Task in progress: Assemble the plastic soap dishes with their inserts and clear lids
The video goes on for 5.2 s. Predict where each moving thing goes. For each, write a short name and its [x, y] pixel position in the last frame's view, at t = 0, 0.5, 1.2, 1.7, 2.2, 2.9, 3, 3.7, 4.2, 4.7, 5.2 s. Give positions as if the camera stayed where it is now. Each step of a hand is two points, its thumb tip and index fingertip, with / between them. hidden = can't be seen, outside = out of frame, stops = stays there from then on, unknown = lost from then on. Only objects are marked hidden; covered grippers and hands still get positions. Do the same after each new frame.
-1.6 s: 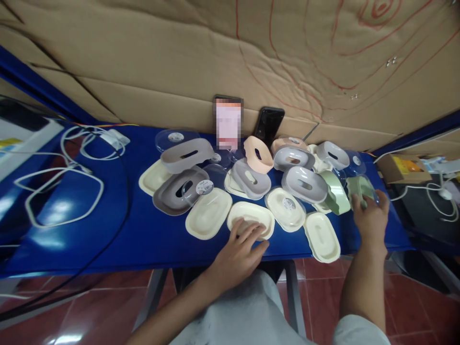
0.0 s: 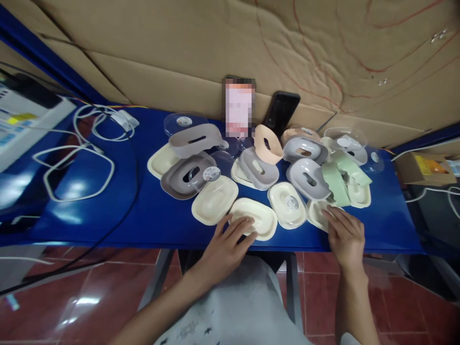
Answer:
cream soap dish base: [215, 200] [215, 200] [214, 198] [205, 202] [202, 206] [205, 200] [221, 192] [197, 195] [197, 195] [190, 201] hidden
grey slotted insert: [188, 175] [188, 175] [188, 175] [188, 175] [180, 178] [183, 194] [190, 196] [200, 222] [211, 226] [231, 208] [205, 210]
clear lid with sticker: [291, 203] [296, 197] [296, 175] stops
cream soap dish base: [322, 215] [332, 219] stops
left hand: [244, 240]/[256, 236] [246, 234]/[256, 233] [222, 225]/[224, 214] [188, 210]/[184, 193] [172, 192]/[146, 171] [168, 212]/[162, 206] [169, 212]/[167, 206] [169, 230]/[174, 229] [184, 233]/[191, 232] [202, 227]/[202, 211] [197, 231]/[192, 209]
right hand: [330, 222]/[321, 213] [299, 219]/[299, 206] [289, 216]/[283, 206] [262, 228]/[248, 222] [216, 229]/[208, 212] [219, 210]/[211, 191] [221, 209]/[213, 188] [235, 209]/[221, 182] [245, 200]/[228, 189] [236, 232]/[225, 218] [215, 235]/[204, 224]

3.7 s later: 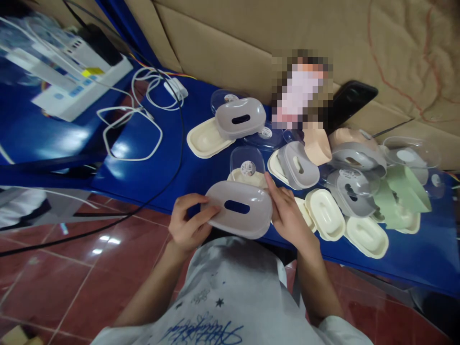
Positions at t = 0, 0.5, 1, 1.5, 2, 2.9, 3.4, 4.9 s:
cream soap dish base: [248, 179] [248, 179] [237, 186] hidden hidden hidden hidden hidden
grey slotted insert: [239, 208] [248, 214] [273, 202] [243, 197] [242, 201] [245, 202] [243, 201] [230, 175]
clear lid with sticker: [247, 166] [247, 166] [247, 166] [247, 166] [230, 157] [247, 188] [242, 199] [230, 172]
cream soap dish base: [305, 216] [305, 216] [305, 216] [305, 216] [305, 216] [305, 216] [305, 216] [270, 219]
grey slotted insert: [298, 165] [298, 165] [298, 165] [298, 165] [298, 165] [298, 165] [298, 165] [287, 189]
left hand: [210, 208]/[215, 208] [222, 214]/[229, 216] [235, 212]/[243, 198] [230, 214]/[234, 194] [223, 166]/[224, 144] [237, 204]/[249, 184] [235, 221]/[246, 200] [253, 227]/[264, 218]
right hand: [272, 203]/[267, 173] [288, 197]/[275, 182] [272, 226]/[266, 211] [249, 224]/[240, 210] [252, 224]/[247, 210] [264, 220]/[280, 198] [263, 220]/[248, 204] [294, 220]/[294, 203]

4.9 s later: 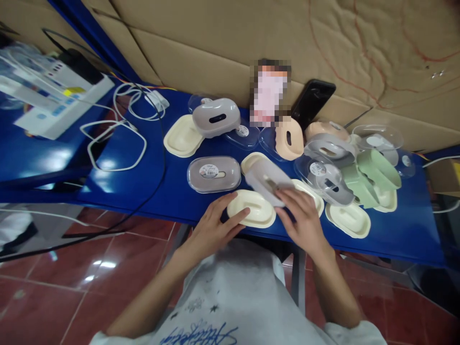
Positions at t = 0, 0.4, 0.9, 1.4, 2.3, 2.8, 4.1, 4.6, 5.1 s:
grey slotted insert: [270, 182] [254, 206] [256, 208] [255, 209] [249, 208] [247, 207] [202, 196] stops
clear lid with sticker: [318, 170] [318, 170] [321, 172] [258, 205] [250, 205] [247, 205] [203, 192] stops
cream soap dish base: [253, 165] [253, 165] [253, 165] [253, 165] [253, 165] [253, 165] [269, 205] [268, 215] [260, 210]
peach slotted insert: [289, 138] [289, 138] [289, 138] [289, 138] [289, 138] [289, 138] [289, 138] [289, 138] [276, 173]
cream soap dish base: [309, 196] [309, 196] [309, 196] [309, 196] [309, 196] [309, 196] [298, 199] [288, 187] [288, 187]
left hand: [240, 222]/[247, 210] [242, 221]/[249, 210] [242, 224]/[251, 214] [243, 223]/[246, 196] [234, 220]/[238, 197] [233, 220]/[237, 195] [258, 222]/[273, 217] [254, 232]/[258, 230] [243, 227]/[253, 220]
right hand: [277, 209]/[274, 193] [266, 229]/[256, 216] [309, 186]/[321, 168] [265, 230]/[261, 207] [261, 225]/[245, 214] [254, 227]/[240, 215] [293, 216]/[287, 203] [296, 176]/[297, 159] [284, 206]/[278, 188]

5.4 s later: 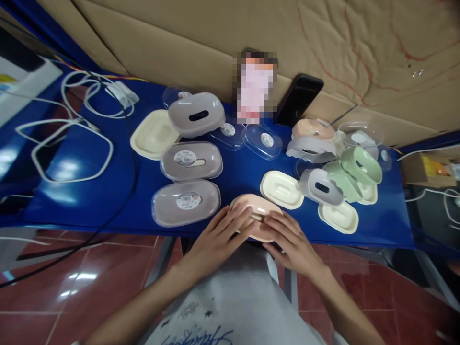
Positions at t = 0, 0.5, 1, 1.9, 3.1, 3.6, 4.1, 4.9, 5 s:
clear lid with sticker: [188, 201] [188, 201] [188, 201] [188, 200] [156, 191] stops
peach slotted insert: [257, 217] [252, 219] [251, 219] [247, 208] [224, 185] stops
clear lid with sticker: [263, 140] [263, 140] [261, 165] [249, 206] [224, 182] stops
cream soap dish base: [282, 190] [282, 190] [282, 190] [282, 190] [282, 190] [282, 190] [282, 190] [273, 182] [274, 184]
clear lid with sticker: [180, 97] [180, 97] [180, 97] [180, 97] [181, 96] [183, 96] [160, 79] [233, 162] [247, 172]
left hand: [235, 235]/[255, 225] [242, 237]/[252, 230] [233, 238]/[243, 233] [219, 225]/[221, 215] [159, 97]/[172, 88] [179, 112]/[179, 82] [174, 95]/[154, 69] [234, 182]/[230, 153] [246, 193]/[245, 162]
right hand: [267, 242]/[260, 228] [268, 186]/[263, 166] [270, 189]/[268, 164] [255, 227]/[248, 213] unknown

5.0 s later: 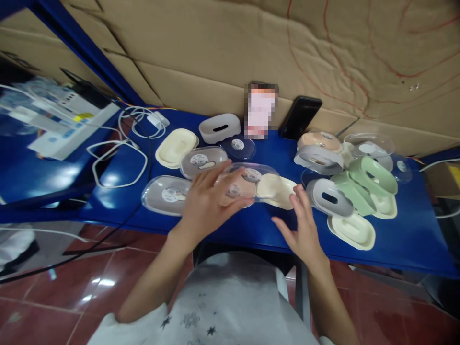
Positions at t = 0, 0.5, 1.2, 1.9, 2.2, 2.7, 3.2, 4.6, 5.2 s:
cream soap dish base: [277, 191] [280, 192] [280, 200] hidden hidden hidden hidden hidden hidden
grey slotted insert: [220, 127] [220, 127] [229, 124] [279, 198] [282, 204] [278, 203] [277, 203] [284, 204] [275, 178]
clear lid with sticker: [251, 179] [219, 145] [221, 150] [221, 150] [221, 150] [219, 152] [272, 184] [283, 201] [276, 175]
left hand: [250, 198]/[249, 170] [218, 147]/[213, 132] [235, 130]/[228, 127] [283, 218]/[291, 211] [274, 223]/[287, 214] [228, 166]/[223, 144] [263, 203]/[269, 177] [277, 219]/[288, 202] [166, 159]/[170, 144]
right hand: [277, 216]/[284, 193] [283, 220]/[281, 202] [285, 220]/[281, 210] [287, 228]/[296, 207] [287, 225]/[285, 209] [277, 222]/[268, 208] [278, 224]/[268, 213] [288, 222]/[294, 204] [275, 184]/[273, 166]

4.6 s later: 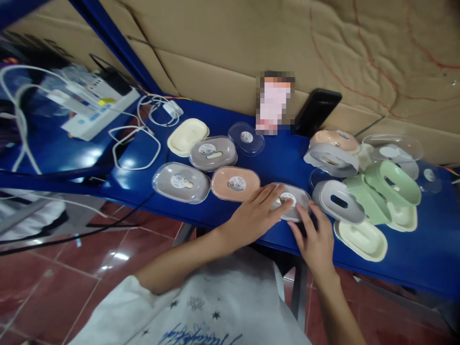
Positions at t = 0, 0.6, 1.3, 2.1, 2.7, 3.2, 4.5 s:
grey slotted insert: [289, 203] [282, 176] stops
clear lid with sticker: [288, 200] [283, 173] [287, 172] stops
cream soap dish base: [188, 137] [186, 136] [186, 120] [260, 221] hidden hidden hidden
grey slotted insert: [339, 201] [339, 201] [350, 205] [283, 219] [273, 222] [281, 226] [279, 223]
clear lid with sticker: [319, 179] [319, 179] [319, 179] [319, 179] [329, 188] [320, 224] [280, 217]
left hand: [279, 217]/[293, 201] [176, 147]/[182, 132] [179, 148]/[177, 139] [255, 233]/[274, 227] [260, 234]/[263, 225] [267, 237]/[277, 218] [266, 237]/[275, 210]
right hand: [291, 222]/[299, 204] [281, 181]/[281, 162] [297, 193]/[295, 172] [284, 242]/[275, 230] [316, 215]/[317, 203] [356, 226]/[342, 214] [274, 241]/[270, 218]

